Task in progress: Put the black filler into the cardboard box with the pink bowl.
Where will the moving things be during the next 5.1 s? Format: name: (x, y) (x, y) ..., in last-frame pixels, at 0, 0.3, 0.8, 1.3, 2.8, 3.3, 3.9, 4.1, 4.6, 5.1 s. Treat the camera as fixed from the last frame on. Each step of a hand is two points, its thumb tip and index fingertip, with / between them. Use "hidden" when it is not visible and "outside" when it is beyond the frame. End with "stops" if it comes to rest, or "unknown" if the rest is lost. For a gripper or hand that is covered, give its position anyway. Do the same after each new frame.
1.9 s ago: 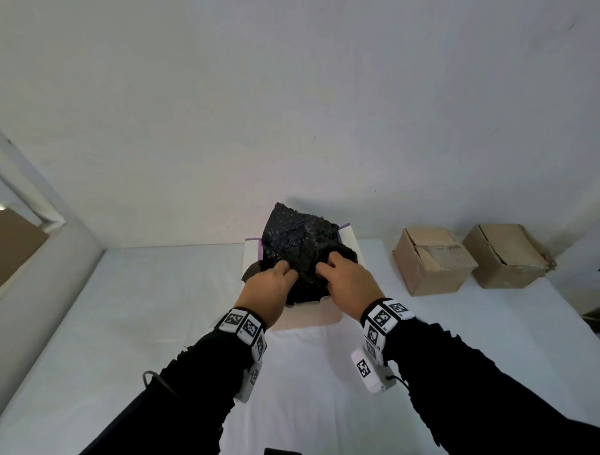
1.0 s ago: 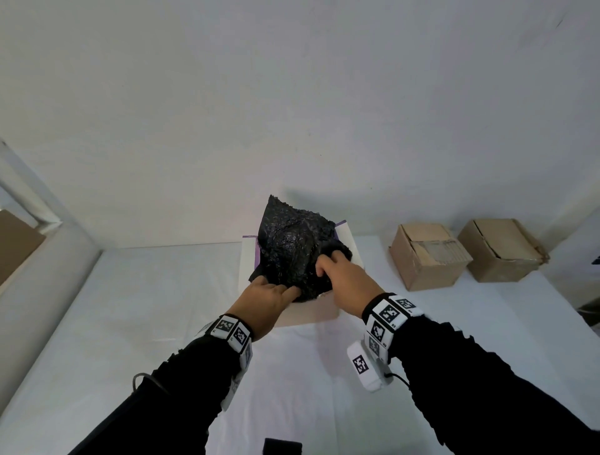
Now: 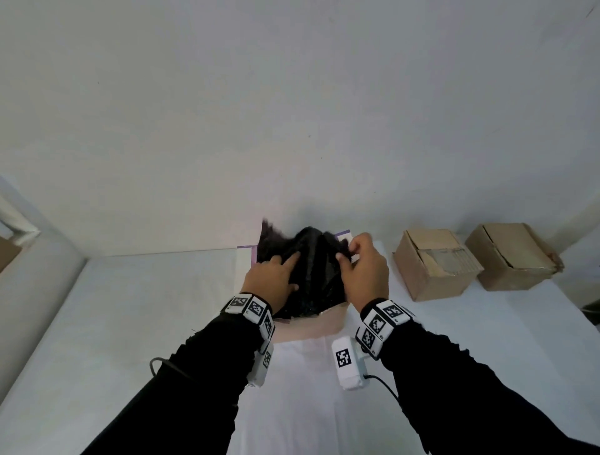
black bubble-wrap filler: (307, 268) (300, 271) (294, 281) (298, 284) (304, 294) (308, 293) (308, 303) (306, 300) (307, 304) (306, 306)
cardboard box with purple interior: (305, 296) (298, 296) (296, 292) (303, 296) (305, 302) (308, 306) stops
left hand: (297, 284)/(297, 251) (290, 282)/(274, 274) (267, 279)/(275, 268) (260, 288)/(266, 284) (297, 317)/(271, 296) (300, 306)/(278, 314) (299, 302)/(291, 247) (297, 301)/(284, 268) (301, 304)/(287, 276) (306, 305)/(285, 284)
right hand: (342, 255)/(352, 252) (337, 253)/(328, 250) (327, 290)/(326, 290) (324, 279)/(325, 285) (320, 319)/(302, 263) (335, 300)/(327, 276) (319, 311)/(324, 271) (319, 312)/(327, 275) (321, 313)/(324, 282) (322, 315)/(320, 284)

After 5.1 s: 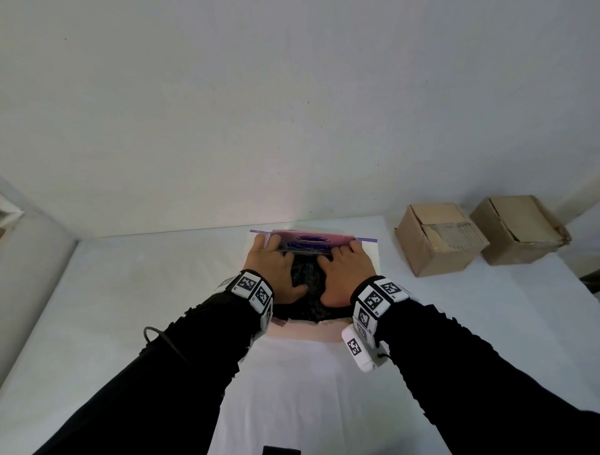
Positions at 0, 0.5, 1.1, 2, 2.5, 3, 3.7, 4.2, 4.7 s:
black bubble-wrap filler: (307, 284) (320, 286) (316, 288) (327, 290) (330, 277) (325, 277) (328, 273) (325, 270) (323, 272)
cardboard box with purple interior: (310, 286) (315, 289) (322, 287) (327, 288) (323, 287) (324, 281) (328, 279) stops
left hand: (307, 283)/(285, 262) (305, 280)/(289, 271) (300, 309)/(293, 282) (313, 284)/(322, 250) (358, 334)/(329, 298) (310, 320)/(306, 315) (273, 322)/(286, 321) (279, 317)/(284, 310) (281, 317)/(284, 309)
right hand: (324, 292)/(321, 261) (341, 267)/(344, 250) (327, 283)/(327, 248) (350, 278)/(347, 269) (349, 293)/(358, 293) (373, 304)/(362, 304) (343, 319)/(328, 303) (314, 282)/(295, 270) (307, 270)/(287, 262)

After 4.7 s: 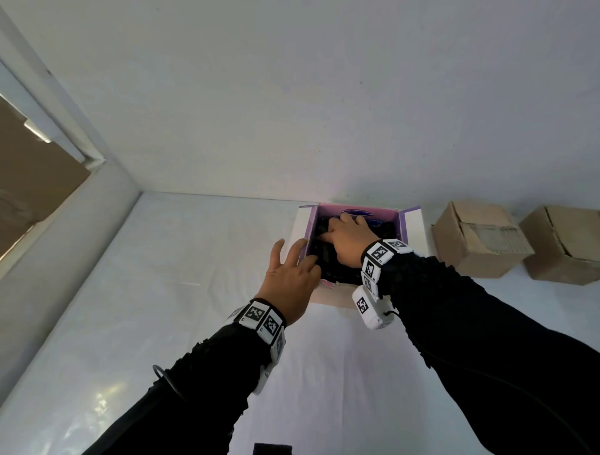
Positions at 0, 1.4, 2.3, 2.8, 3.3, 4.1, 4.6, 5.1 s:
black bubble-wrap filler: (349, 250) (352, 251) (354, 249) (361, 276) stops
cardboard box with purple interior: (354, 253) (352, 256) (350, 256) (354, 258) (353, 256) (347, 260) (353, 268) (353, 270)
left hand: (302, 284)/(306, 277) (328, 296)/(318, 253) (327, 244)/(325, 243) (308, 216)/(288, 213) (316, 246)/(314, 235) (310, 256)/(310, 247) (307, 267)/(308, 262) (341, 288)/(323, 293)
right hand: (333, 247)/(316, 237) (385, 251)/(381, 248) (372, 249)/(377, 245) (420, 226)/(428, 213) (392, 228)/(401, 214) (392, 215)/(385, 212) (405, 239)/(387, 218) (404, 248)/(405, 240)

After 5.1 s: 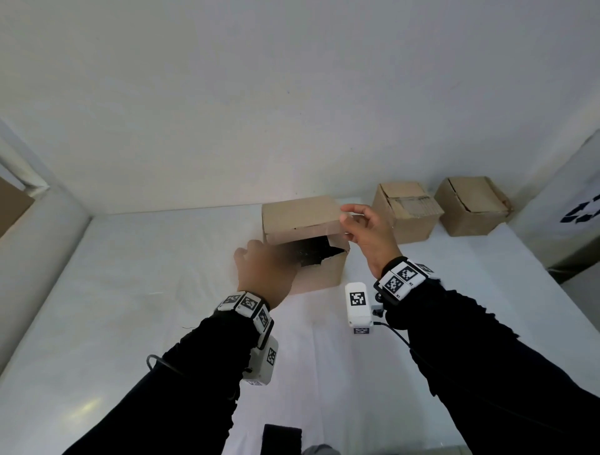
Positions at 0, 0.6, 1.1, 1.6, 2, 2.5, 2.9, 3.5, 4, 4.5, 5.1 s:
cardboard box with purple interior: (305, 244) (306, 240) (308, 238) (305, 237) (305, 237) (305, 238) (306, 238) (306, 238) (304, 236) (301, 227) (301, 212)
left hand: (297, 261)/(284, 271) (305, 252)/(287, 246) (305, 259)/(303, 258) (304, 278)/(307, 269) (293, 276)/(302, 268) (284, 267)/(288, 256) (286, 260)/(288, 254) (283, 260)/(287, 252) (306, 258)/(287, 249) (293, 244)/(282, 235) (290, 229)/(281, 220)
right hand: (341, 217)/(341, 210) (343, 221)/(341, 216) (342, 200)/(338, 197) (344, 229)/(345, 226) (344, 229)/(344, 226) (345, 244)/(342, 239) (323, 257)/(326, 247) (326, 266)/(325, 261) (319, 259)/(324, 255) (309, 244)/(323, 234) (308, 230)/(321, 216)

